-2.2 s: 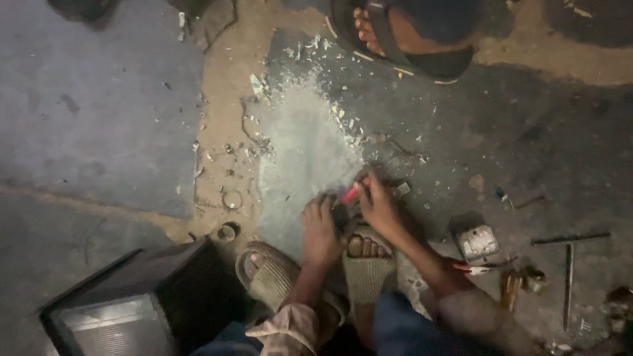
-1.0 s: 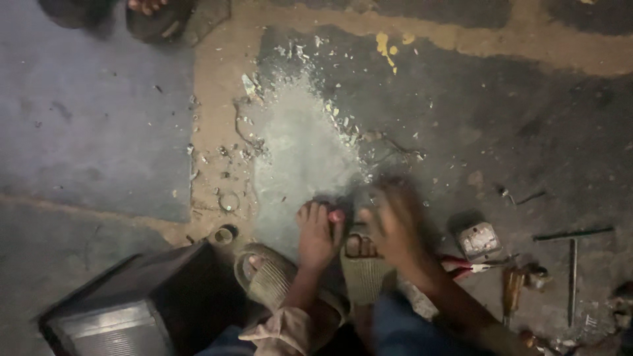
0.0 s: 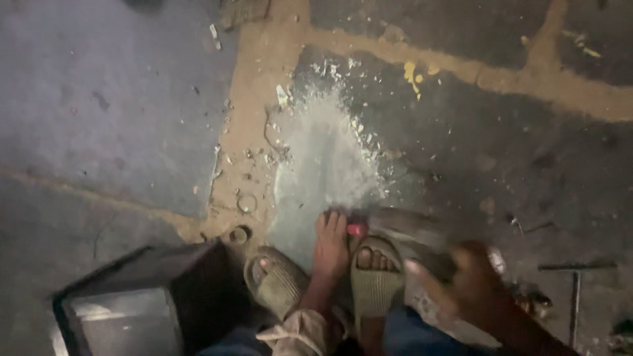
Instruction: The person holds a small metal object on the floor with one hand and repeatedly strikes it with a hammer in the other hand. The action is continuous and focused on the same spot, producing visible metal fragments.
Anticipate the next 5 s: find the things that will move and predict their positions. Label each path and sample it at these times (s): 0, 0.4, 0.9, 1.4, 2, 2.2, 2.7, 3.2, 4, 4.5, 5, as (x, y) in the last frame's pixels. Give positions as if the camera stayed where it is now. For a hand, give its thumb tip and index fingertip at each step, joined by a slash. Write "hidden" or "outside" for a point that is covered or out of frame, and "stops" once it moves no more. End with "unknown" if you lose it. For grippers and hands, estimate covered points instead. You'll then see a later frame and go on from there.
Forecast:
hammer with dark handle: (435, 259) (426, 248) (427, 243) (441, 249) (441, 249) (441, 249) (441, 249) (441, 249) (441, 249) (427, 244) (406, 262)
red-handled screwdriver: (354, 229) (356, 228) (353, 230) (353, 218) (357, 216) (355, 215) (354, 218) (355, 220) (342, 227) (344, 237) (350, 230)
small cylindrical metal part: (343, 220) (344, 218) (341, 221) (336, 221) (338, 222) (337, 221) (334, 229) (330, 239) (332, 221) (339, 225) hidden
left hand: (361, 229)/(345, 207) (363, 227)/(346, 211) (360, 232)/(344, 211) (352, 231)/(333, 209) (354, 234)/(332, 207) (353, 235)/(331, 208) (356, 242)/(319, 214) (352, 247)/(314, 222) (342, 238)/(336, 221) (350, 237)/(338, 226) (354, 229)/(342, 219)
right hand: (412, 266)/(422, 259) (418, 268)/(427, 267) (417, 247)/(432, 241) (349, 223)/(363, 202) (350, 221)/(361, 209) (349, 222)/(360, 208) (349, 225)/(362, 208) (349, 226)/(360, 215) (341, 237)/(349, 221) (415, 246)/(434, 229) (395, 268)/(409, 249)

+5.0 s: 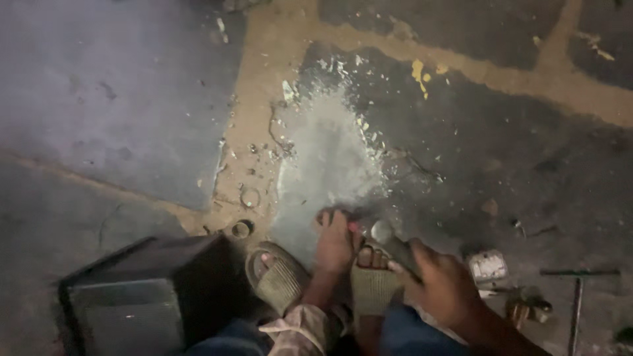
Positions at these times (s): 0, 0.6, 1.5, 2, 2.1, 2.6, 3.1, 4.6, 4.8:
hammer with dark handle: (408, 261) (426, 240) (421, 242) (437, 247) stops
red-handled screwdriver: (353, 227) (359, 224) (348, 221) (348, 225) (346, 215) (373, 213) (367, 222) (467, 224) (483, 242)
small cylindrical metal part: hidden hidden hidden (338, 214) (335, 212) (341, 227) (336, 239) (348, 238) (348, 243)
left hand: (357, 227)/(345, 217) (362, 222)/(351, 207) (356, 218)/(343, 213) (354, 231)/(338, 203) (355, 232)/(335, 202) (362, 239)/(339, 208) (354, 244)/(321, 222) (370, 247)/(343, 222) (371, 251)/(345, 226)
right hand: (397, 267)/(411, 248) (422, 259)/(433, 252) (411, 247)/(430, 236) (348, 235)/(348, 215) (350, 227)/(354, 208) (375, 215)/(389, 199) (369, 226)/(374, 211) (448, 220)/(466, 208) (467, 231)/(485, 230)

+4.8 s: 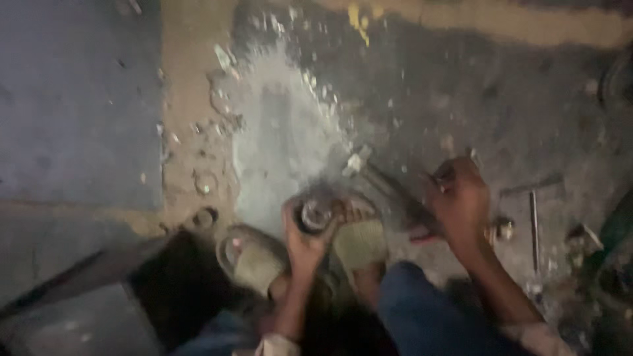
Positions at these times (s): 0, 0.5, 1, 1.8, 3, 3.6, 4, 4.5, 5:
hammer with dark handle: (394, 194) (394, 194) (394, 194) (394, 194) (394, 194) (376, 196) (379, 217) (379, 208) (395, 199)
red-handled screwdriver: (440, 183) (409, 176) (337, 191) (328, 190) (316, 195) (322, 202) (320, 199) stops
small cylindrical metal part: (315, 215) (302, 211) (303, 213) (304, 216) (297, 198) hidden hidden hidden hidden
left hand: (339, 218)/(308, 198) (320, 215)/(290, 193) (320, 216)/(288, 197) (321, 217)/(288, 201) (313, 210)/(302, 197) (323, 209)/(308, 200) (315, 205)/(309, 195) (320, 202)/(309, 192) (321, 201)/(309, 184)
right hand: (424, 177)/(439, 171) (397, 177)/(403, 156) (342, 188)/(340, 179) (332, 198)/(332, 179) (317, 197)/(319, 178) (375, 200)/(378, 193) (375, 227)/(380, 212) (373, 218)/(383, 201) (395, 206)/(395, 204)

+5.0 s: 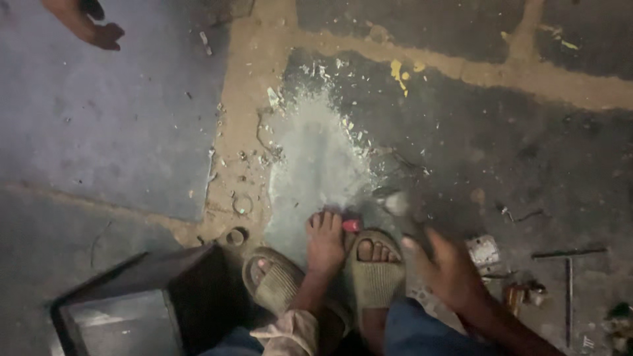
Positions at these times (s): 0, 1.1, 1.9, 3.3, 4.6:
hammer with dark handle: (423, 242) (433, 238) (433, 238) (422, 258) (421, 232)
red-handled screwdriver: (351, 225) (361, 211) (353, 226) (343, 224) (341, 225)
small cylindrical metal part: hidden (335, 227) (334, 227) (329, 211) (328, 220)
left hand: (349, 231)/(339, 213) (353, 233)/(327, 209) (350, 237)/(323, 206) (344, 233)/(335, 209) (341, 235)/(322, 205)
right hand: (422, 248)/(423, 246) (363, 214)/(378, 195) (352, 232)/(362, 214) (399, 282)/(407, 263) (343, 230)/(342, 219)

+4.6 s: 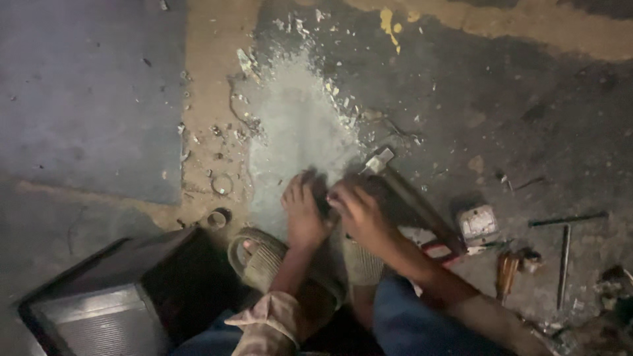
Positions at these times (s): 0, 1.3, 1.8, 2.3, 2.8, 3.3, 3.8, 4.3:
hammer with dark handle: (415, 202) (415, 202) (422, 205) (409, 216) (419, 207) (425, 206) stops
red-handled screwdriver: (331, 198) (329, 199) (332, 199) (333, 195) (334, 193) (329, 189) (354, 180) (334, 197)
small cylindrical metal part: (318, 192) (313, 188) (315, 184) (317, 179) (318, 178) (317, 181) (318, 198) (321, 209)
left hand: (332, 207)/(311, 177) (331, 207)/(321, 186) (339, 202)/(325, 182) (341, 200)/(328, 179) (339, 197)/(327, 177) (333, 201)/(320, 172) (334, 208)/(310, 179) (342, 226)/(309, 190)
right hand: (334, 203)/(332, 192) (339, 207)/(346, 176) (417, 215)/(413, 203) (413, 233)/(410, 222) (415, 216)/(429, 214) (329, 191)/(328, 174) (349, 184)/(362, 156) (330, 202)/(332, 190)

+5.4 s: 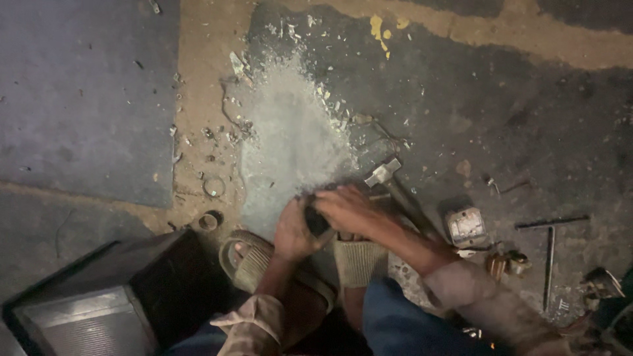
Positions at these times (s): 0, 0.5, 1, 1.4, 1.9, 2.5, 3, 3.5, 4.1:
red-handled screwdriver: hidden hidden hidden (383, 180) (384, 170) (334, 197) (325, 195) stops
small cylindrical metal part: (316, 219) (308, 211) (316, 215) (299, 209) (307, 203) (307, 208) (304, 204) (305, 202) (305, 195)
left hand: (335, 228)/(306, 193) (321, 223)/(301, 186) (342, 240)/(301, 173) (329, 222)/(279, 180) (328, 218)/(295, 184) (329, 216)/(291, 186) (324, 210)/(291, 180) (325, 208)/(299, 178) (319, 208)/(311, 197)
right hand: (322, 209)/(315, 202) (310, 203)/(302, 186) (334, 169)/(324, 165) (362, 184)/(378, 165) (377, 178)/(381, 157) (334, 200)/(342, 184) (327, 200)/(328, 185) (326, 202)/(327, 189) (317, 203)/(317, 185)

